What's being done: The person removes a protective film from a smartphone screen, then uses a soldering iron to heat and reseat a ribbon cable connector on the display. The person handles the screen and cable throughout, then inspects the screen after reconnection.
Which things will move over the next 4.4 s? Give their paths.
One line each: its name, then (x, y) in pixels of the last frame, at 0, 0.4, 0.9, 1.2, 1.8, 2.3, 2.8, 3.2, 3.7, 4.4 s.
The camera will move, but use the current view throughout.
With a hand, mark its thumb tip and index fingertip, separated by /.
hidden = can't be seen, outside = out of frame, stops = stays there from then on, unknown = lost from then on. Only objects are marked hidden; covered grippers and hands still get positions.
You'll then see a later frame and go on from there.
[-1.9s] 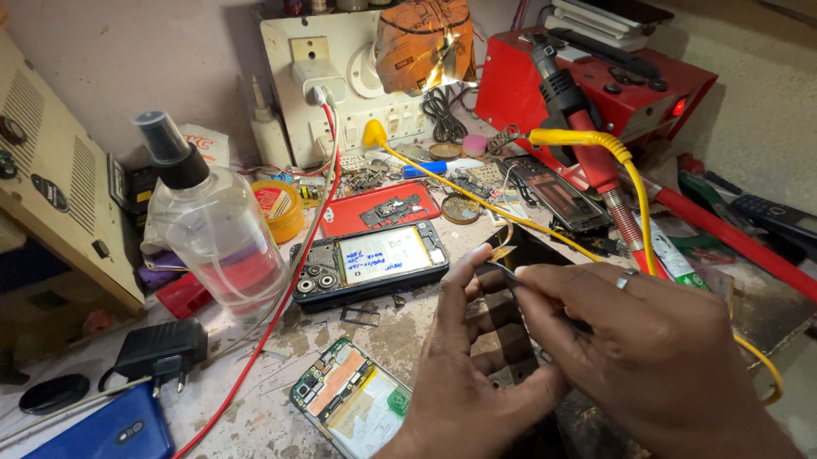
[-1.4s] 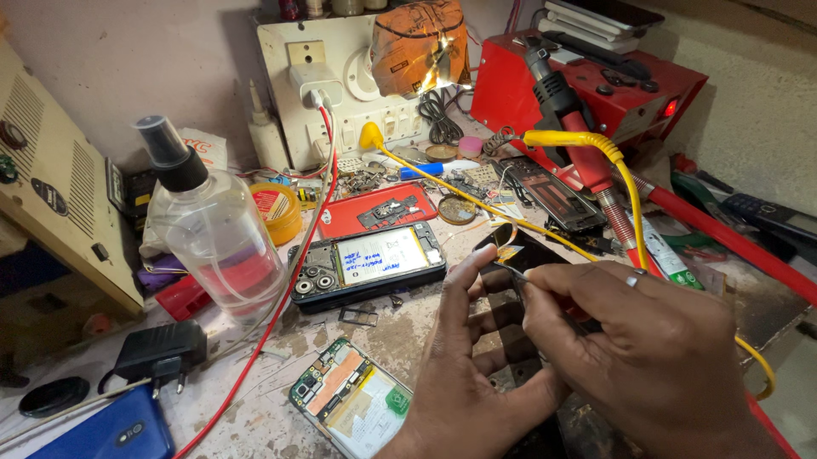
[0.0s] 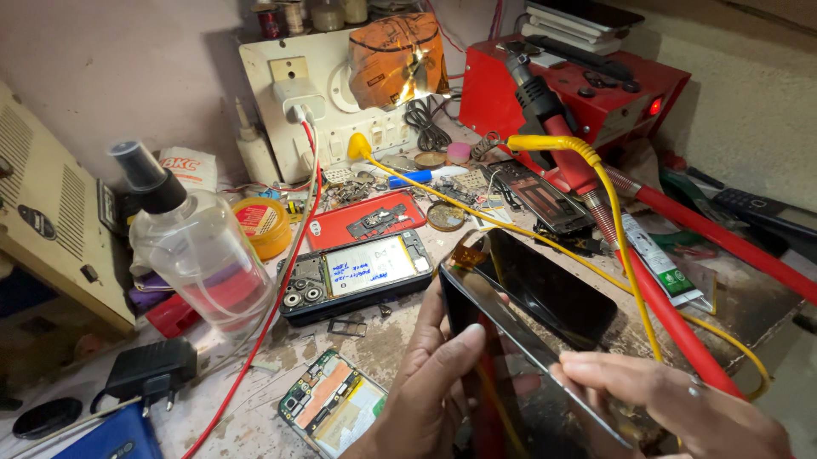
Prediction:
black phone display with orange ribbon cable: (523, 382) (483, 379) (455, 365) (418, 360) (413, 335) (418, 362) (461, 354) (477, 354) (438, 377) (461, 370)
thin metal tweezers: hidden (547, 359) (547, 359) (547, 359) (547, 359) (528, 329) hidden hidden hidden hidden
left hand: (473, 334)/(473, 264) (466, 310)/(462, 259) (487, 434)/(491, 286) (444, 421)/(470, 307) (422, 390)/(436, 288) (439, 424)/(469, 321) (484, 415)/(495, 279) (517, 345)/(486, 296) (507, 310)/(503, 313) (516, 291)/(519, 298)
right hand: (601, 444)/(585, 370) (572, 426)/(539, 392) (576, 343)/(564, 294) (520, 341)/(519, 285) (543, 414)/(535, 373) (560, 351)/(564, 330) (547, 343)/(538, 335) (549, 339)/(533, 318) (538, 311)/(534, 293) (540, 299)/(555, 282)

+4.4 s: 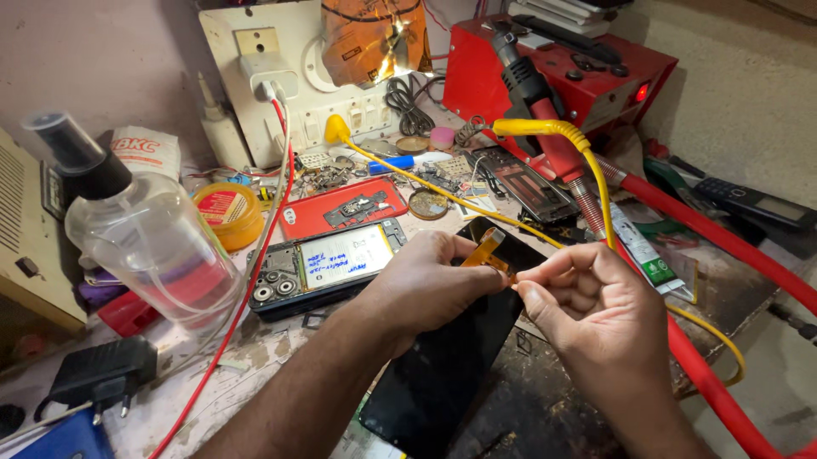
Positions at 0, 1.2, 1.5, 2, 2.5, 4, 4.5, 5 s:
black phone display with orange ribbon cable: (444, 363) (446, 364) (450, 364) (452, 367) (452, 367) (457, 375) (458, 365) (459, 361)
left hand: (502, 280)/(505, 288) (512, 278)/(492, 276) (513, 281)/(495, 283) (520, 286)/(501, 287) (519, 287)/(499, 287) (535, 293)/(508, 298) (523, 284)/(498, 291) (511, 271)/(514, 278)
right hand: (526, 288)/(543, 270) (531, 268)/(553, 240) (540, 265)/(558, 235) (541, 269)/(562, 234) (543, 271)/(558, 234) (553, 272)/(571, 235) (549, 271)/(574, 236) (536, 285)/(560, 239)

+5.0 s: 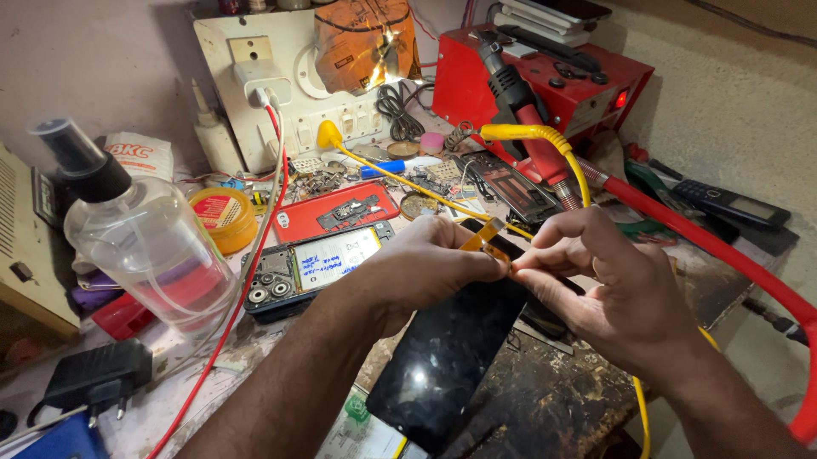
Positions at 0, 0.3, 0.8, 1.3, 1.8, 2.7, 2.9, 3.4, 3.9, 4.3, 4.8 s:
black phone display with orange ribbon cable: (449, 357) (452, 360) (454, 360) (468, 342) (475, 327) (485, 317) (491, 322) (497, 332) (506, 326) (521, 317) (524, 318)
left hand: (499, 269)/(502, 276) (502, 273)/(499, 280) (508, 277)/(506, 288) (517, 265)/(507, 269) (530, 255)/(523, 269) (533, 252)/(522, 265) (540, 253)/(535, 265) (553, 258)/(523, 277) (557, 259)/(546, 275) (568, 263)/(564, 274) (564, 264)/(565, 277)
right hand: (522, 281)/(544, 237) (526, 280)/(538, 232) (524, 280)/(536, 244) (547, 271)/(568, 229) (557, 262)/(575, 224) (556, 248)/(588, 216) (573, 254)/(604, 223) (575, 256)/(605, 223) (573, 252)/(608, 217) (598, 252)/(632, 204) (607, 257)/(631, 210)

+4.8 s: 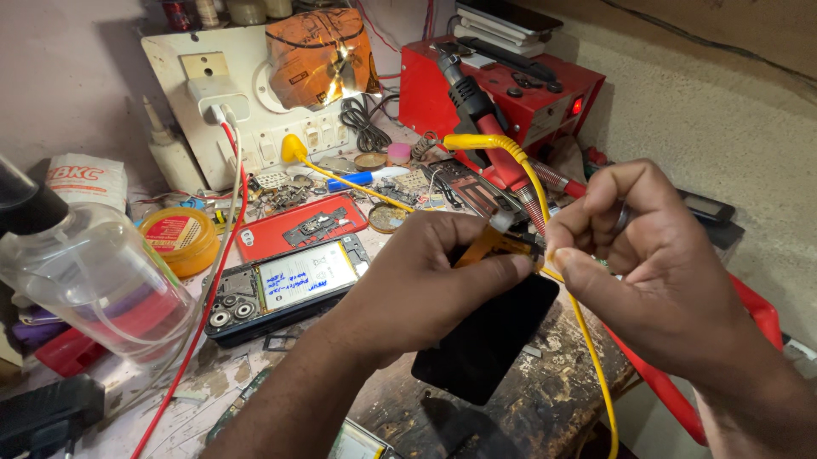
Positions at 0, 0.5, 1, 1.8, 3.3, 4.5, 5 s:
black phone display with orange ribbon cable: (488, 325) (482, 322) (396, 345) (400, 355) (357, 373) stops
yellow soldering iron: (467, 142) (467, 142) (467, 142) (466, 140) (605, 232) (603, 379) (576, 353)
tiny piece of yellow film: (549, 261) hidden hidden hidden (446, 279) stops
left hand: (523, 270)/(525, 283) (510, 248)/(517, 253) (476, 260)/(465, 244) (521, 379)/(501, 319) (413, 433)/(402, 360) (418, 437)/(433, 381) (419, 434)/(412, 364)
right hand: (563, 260)/(583, 214) (556, 247)/(533, 242) (478, 231)/(499, 183) (448, 161)/(479, 158) (647, 238)/(630, 239) (606, 368)/(621, 351) (567, 355)/(573, 340)

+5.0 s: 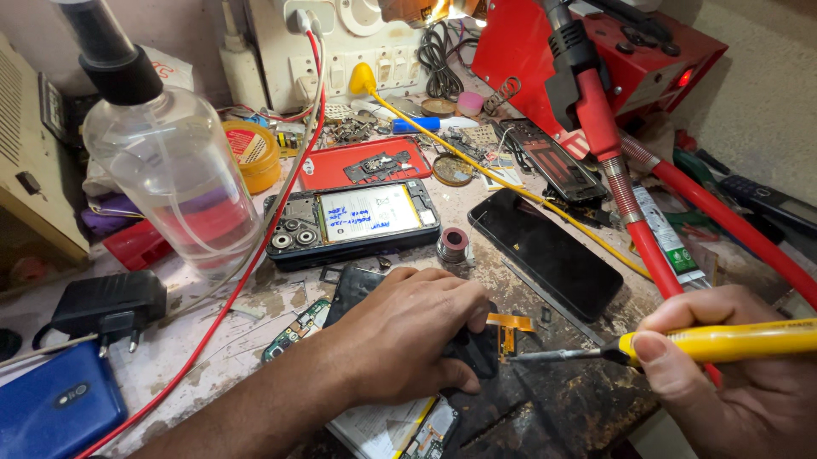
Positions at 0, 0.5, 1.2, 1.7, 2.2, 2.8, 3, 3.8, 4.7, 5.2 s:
left hand: (470, 396)/(472, 325) (478, 389)/(467, 318) (477, 386)/(468, 310) (478, 385)/(466, 310) (476, 383)/(467, 308) stops
right hand: (646, 346)/(654, 332) (648, 340)/(656, 325) (642, 342)/(649, 327) (638, 341)/(646, 325) (645, 345)/(648, 330) (628, 341)/(640, 326) (628, 354)/(637, 333) (637, 347)/(637, 325) (628, 350)/(630, 330) (630, 334)/(639, 319)

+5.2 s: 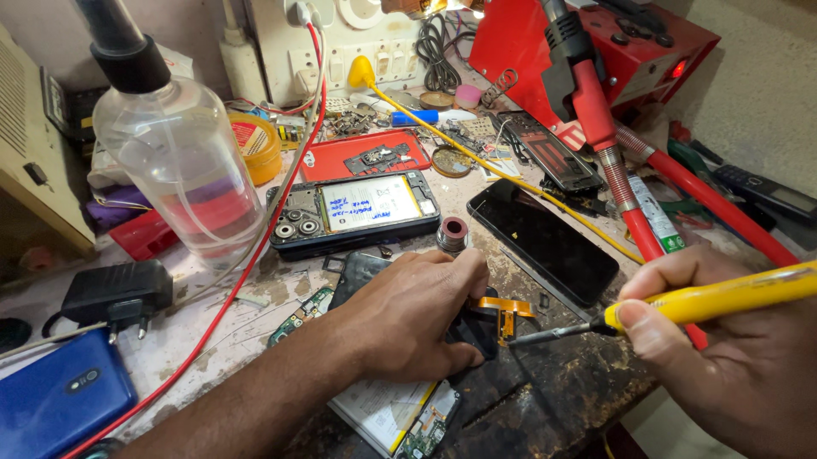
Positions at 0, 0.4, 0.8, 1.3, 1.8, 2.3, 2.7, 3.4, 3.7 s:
left hand: (474, 365)/(472, 293) (474, 365)/(472, 293) (474, 365)/(471, 292) (474, 366)/(470, 292) (471, 364)/(470, 292) (485, 355)/(479, 281) (473, 353)/(470, 309) outside outside

